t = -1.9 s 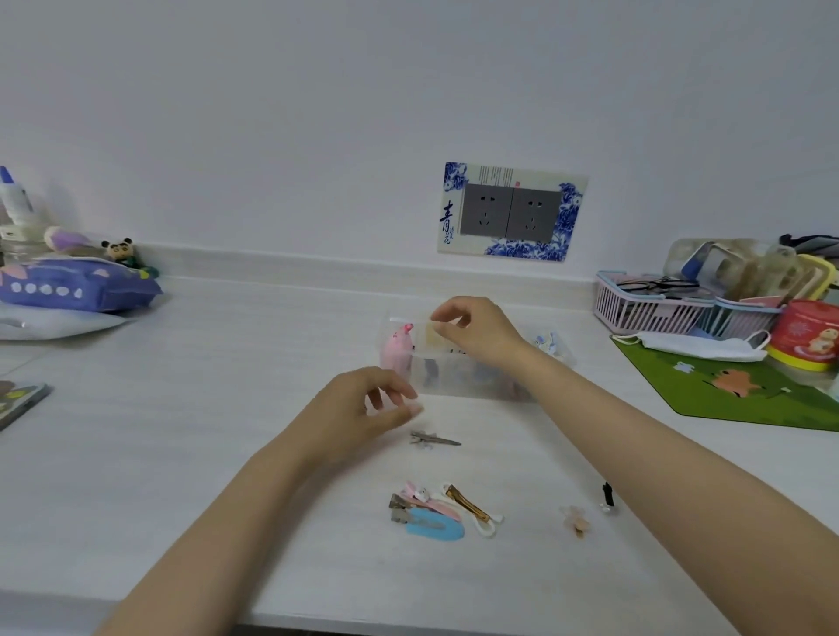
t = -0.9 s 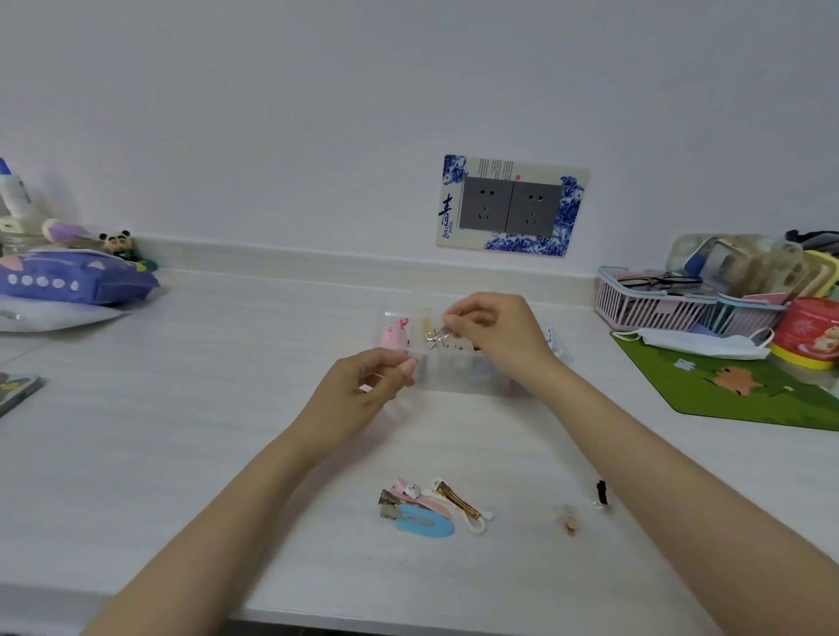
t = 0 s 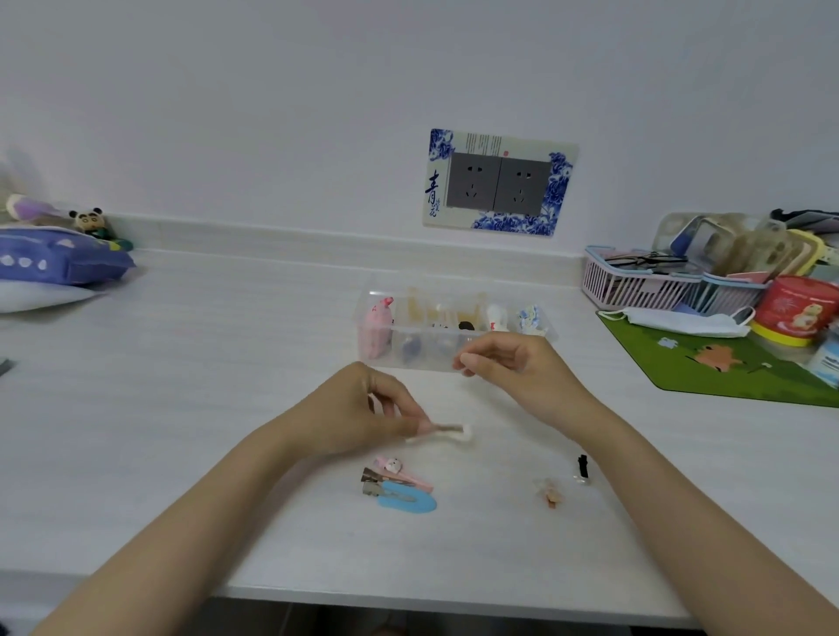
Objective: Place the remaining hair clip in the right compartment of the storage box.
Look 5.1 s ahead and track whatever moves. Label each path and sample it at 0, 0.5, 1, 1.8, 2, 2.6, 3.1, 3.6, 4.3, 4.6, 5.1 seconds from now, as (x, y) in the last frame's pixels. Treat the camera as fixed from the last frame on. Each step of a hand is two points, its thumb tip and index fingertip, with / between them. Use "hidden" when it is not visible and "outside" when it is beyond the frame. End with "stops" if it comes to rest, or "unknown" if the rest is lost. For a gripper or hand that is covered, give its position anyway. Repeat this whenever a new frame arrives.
white and gold hair clip: (442, 431) (423, 356) (408, 326) hidden hidden hidden hidden hidden hidden hidden hidden
pink hair clip with white charm: (392, 466) (392, 466) (392, 466) (406, 404) (409, 381) (416, 309) hidden hidden hidden hidden hidden
blue flat hair clip: (402, 497) (402, 497) (402, 497) (402, 497) (402, 497) (402, 497) (405, 497) (416, 397) (416, 308) hidden hidden
peach flat hair clip: (404, 481) (404, 481) (404, 481) (404, 481) (404, 481) (404, 481) (404, 481) (404, 481) (404, 481) (405, 468) (419, 363)
left hand: (436, 428)/(432, 426) (409, 350)/(415, 365) (378, 329)/(388, 340) (410, 413)/(404, 409) (413, 392)/(404, 385) (387, 382)/(392, 373) (385, 487)/(384, 461) (397, 414)/(386, 414) (401, 462)/(393, 439) (397, 457)/(381, 452) (396, 360)/(379, 368)
right hand: (464, 359)/(455, 359) (448, 350)/(441, 336) (411, 303)/(411, 298) (433, 397)/(424, 398) (434, 373)/(423, 372) (415, 291)/(411, 287) (437, 372)/(422, 370) (441, 379)/(427, 383) (417, 284)/(413, 285) (428, 308)/(417, 300) (427, 364)/(420, 362)

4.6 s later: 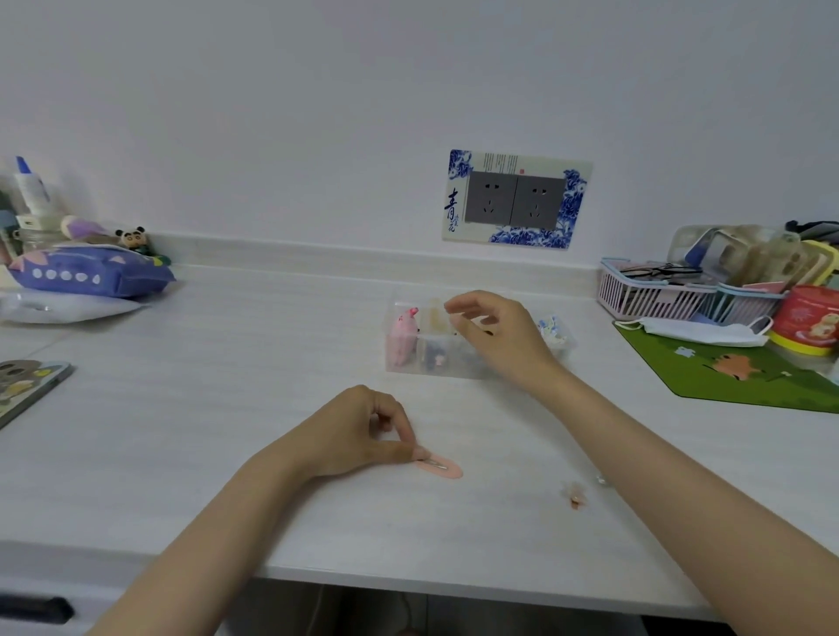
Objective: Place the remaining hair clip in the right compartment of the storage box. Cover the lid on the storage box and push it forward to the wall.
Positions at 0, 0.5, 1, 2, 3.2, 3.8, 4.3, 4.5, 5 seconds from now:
peach flat hair clip: (437, 464) (448, 367) (443, 303) hidden hidden hidden hidden hidden hidden
small black hair clip with pearl: (604, 469) (604, 469) (604, 469) hidden (505, 307) hidden hidden hidden hidden
beige star hair clip: (574, 496) (574, 496) (574, 496) (574, 496) (574, 496) (484, 426) (505, 321) hidden hidden
left hand: (427, 455)/(412, 451) (424, 365)/(409, 372) (431, 360)/(414, 311) (589, 470)/(610, 441) (476, 446)/(481, 401) (489, 429)/(493, 421) (500, 314)/(496, 315) (471, 299)/(452, 279) (420, 286)/(429, 315)
right hand: (454, 317)/(443, 310) (454, 369)/(448, 367) (449, 289)/(449, 286) (620, 380)/(613, 376) (491, 318)/(490, 306) (534, 358)/(534, 324) (533, 357)/(534, 324) (540, 343)/(539, 314) (544, 293)/(523, 310)

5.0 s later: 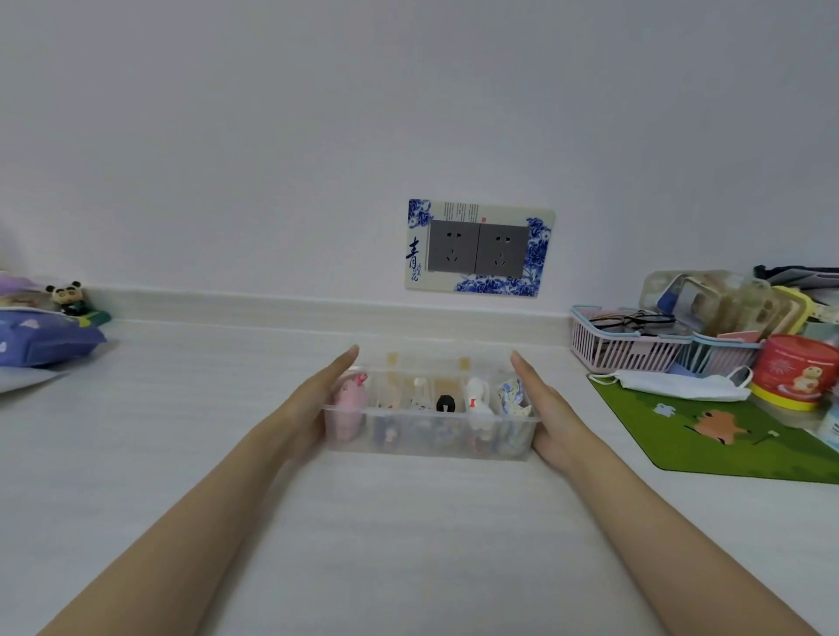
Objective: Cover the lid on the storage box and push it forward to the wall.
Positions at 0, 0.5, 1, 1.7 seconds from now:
clear lidded storage box with yellow handle: (430, 417) (431, 413) (432, 414) (453, 395)
left hand: (366, 352)/(381, 381) (340, 330)/(357, 341) (366, 382)/(357, 370) (440, 444)/(421, 390)
right hand: (505, 356)/(486, 371) (521, 351)/(507, 346) (504, 393)/(511, 385) (484, 452)/(487, 386)

